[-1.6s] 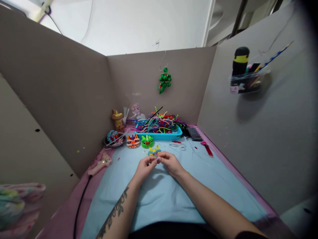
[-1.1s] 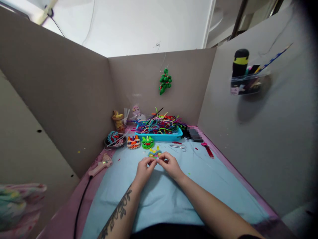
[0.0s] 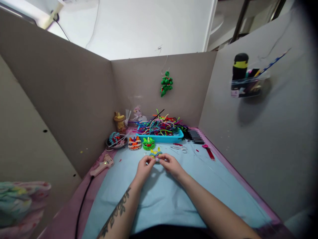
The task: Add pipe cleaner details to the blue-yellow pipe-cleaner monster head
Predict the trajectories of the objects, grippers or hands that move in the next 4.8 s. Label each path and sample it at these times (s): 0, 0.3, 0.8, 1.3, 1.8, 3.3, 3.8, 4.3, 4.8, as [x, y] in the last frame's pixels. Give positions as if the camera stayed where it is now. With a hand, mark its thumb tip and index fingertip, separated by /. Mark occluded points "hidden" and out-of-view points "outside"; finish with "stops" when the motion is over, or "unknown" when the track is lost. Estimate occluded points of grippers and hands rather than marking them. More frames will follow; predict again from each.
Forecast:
right hand: [159, 160]/[158, 159] [158, 161]/[159, 163] [158, 164]/[160, 166] [158, 163]/[155, 160] [158, 162]/[159, 162] [158, 163]/[160, 164] [158, 158]/[160, 159] [158, 163]/[157, 163] [158, 163]/[155, 163]

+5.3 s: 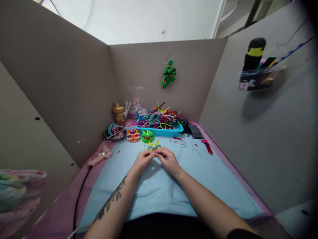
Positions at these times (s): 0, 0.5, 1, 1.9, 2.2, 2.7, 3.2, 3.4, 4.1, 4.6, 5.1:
left hand: [155, 153]/[154, 158] [157, 155]/[157, 157] [157, 155]/[155, 151] [153, 151]/[153, 154] [156, 153]/[155, 159] [155, 152]/[154, 160] [155, 153]/[154, 159] [155, 153]/[154, 160] [156, 154]/[156, 156] [156, 156]/[154, 158] [157, 156]/[157, 157]

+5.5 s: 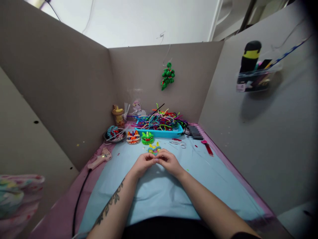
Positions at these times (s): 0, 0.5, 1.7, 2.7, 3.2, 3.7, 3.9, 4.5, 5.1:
small lilac pipe-cleaner piece: [156, 157] [143, 154] [146, 165] [138, 161] [144, 163] stops
left hand: [157, 160]/[156, 161] [144, 156]/[144, 154] [145, 168]/[147, 165] [135, 155]/[139, 164] [145, 161]/[145, 168] [146, 161]/[149, 163] [148, 164]/[147, 162] [148, 163]/[145, 161] [147, 165]/[147, 162]
right hand: [156, 159]/[156, 160] [157, 160]/[155, 160] [151, 166]/[148, 166] [152, 166]/[149, 165] [151, 167]/[147, 163] [150, 165]/[148, 164] [150, 166]/[148, 165] [151, 164]/[150, 165] [156, 158]/[156, 163]

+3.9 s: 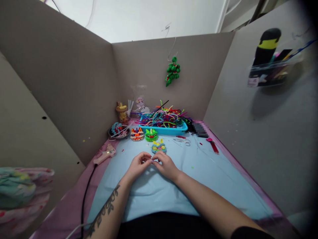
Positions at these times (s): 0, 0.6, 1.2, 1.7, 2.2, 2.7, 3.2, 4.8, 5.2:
pink hot glue gun: [106, 154] [106, 154] [106, 154] [106, 154] [106, 154] [105, 151] [165, 150] [173, 156] [173, 156]
small lilac pipe-cleaner piece: [151, 160] [150, 160] [149, 161] [150, 163] [150, 163] [150, 163] hidden [155, 153] [155, 153]
left hand: [152, 161]/[151, 158] [152, 160]/[149, 157] [151, 161]/[151, 159] [145, 159]/[148, 154] [102, 159]/[98, 158] [104, 160]/[100, 161] [159, 171]/[157, 167] [155, 153]/[154, 152] [155, 154]/[154, 151]
right hand: [154, 162]/[152, 161] [155, 161]/[154, 162] [160, 155]/[160, 159] [162, 156]/[159, 153] [159, 159]/[164, 163] [155, 170]/[158, 173] [158, 161]/[150, 158] [169, 164]/[163, 154] [170, 164]/[163, 154]

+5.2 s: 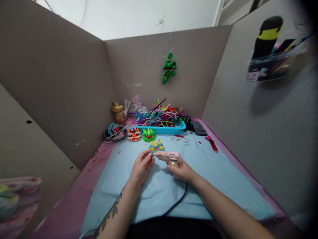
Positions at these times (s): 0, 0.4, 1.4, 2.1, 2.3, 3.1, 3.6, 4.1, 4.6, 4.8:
pink hot glue gun: [169, 158] [169, 158] [168, 159] [168, 159] [167, 159] [167, 160] [171, 155] [184, 144] stops
small lilac pipe-cleaner piece: [152, 154] [152, 154] [152, 154] [152, 154] [152, 154] [150, 154] [152, 155] [155, 146] stops
left hand: [152, 155]/[151, 152] [152, 155]/[152, 154] [151, 155]/[152, 155] [151, 155]/[151, 155] [151, 155]/[151, 155] [151, 154]/[151, 155] [153, 156]/[152, 156] [156, 149]/[157, 150] stops
right hand: [167, 166]/[160, 155] [165, 167]/[158, 155] [164, 169]/[157, 156] [164, 169]/[157, 155] [164, 169]/[156, 155] [163, 169]/[156, 156] [167, 163]/[162, 154] [178, 149]/[176, 149] stops

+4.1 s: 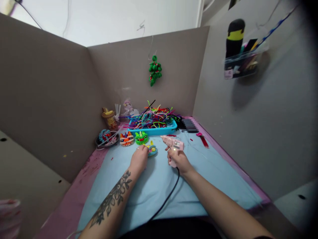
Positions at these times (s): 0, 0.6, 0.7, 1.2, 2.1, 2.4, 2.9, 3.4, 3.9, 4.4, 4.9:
pink hot glue gun: [173, 144] [173, 144] [173, 144] [173, 145] [172, 145] [172, 145] [172, 145] [172, 145] [167, 147] [150, 147] [148, 149]
left hand: [148, 152]/[150, 152] [151, 150]/[151, 152] [150, 151]/[151, 150] [149, 155]/[150, 149] [149, 152]/[150, 149] [149, 152]/[149, 149] [149, 150]/[149, 150] [149, 150]/[149, 151] [150, 153]/[152, 154] [153, 156]/[150, 149] [153, 161]/[146, 152]
right hand: [169, 150]/[167, 150] [168, 151]/[166, 150] [168, 151]/[167, 150] [168, 151]/[167, 151] [167, 152]/[166, 151] [167, 152]/[166, 151] [166, 152]/[166, 151] [167, 152]/[166, 151] [164, 156]/[162, 153] [163, 154]/[160, 152] [162, 154]/[162, 156]

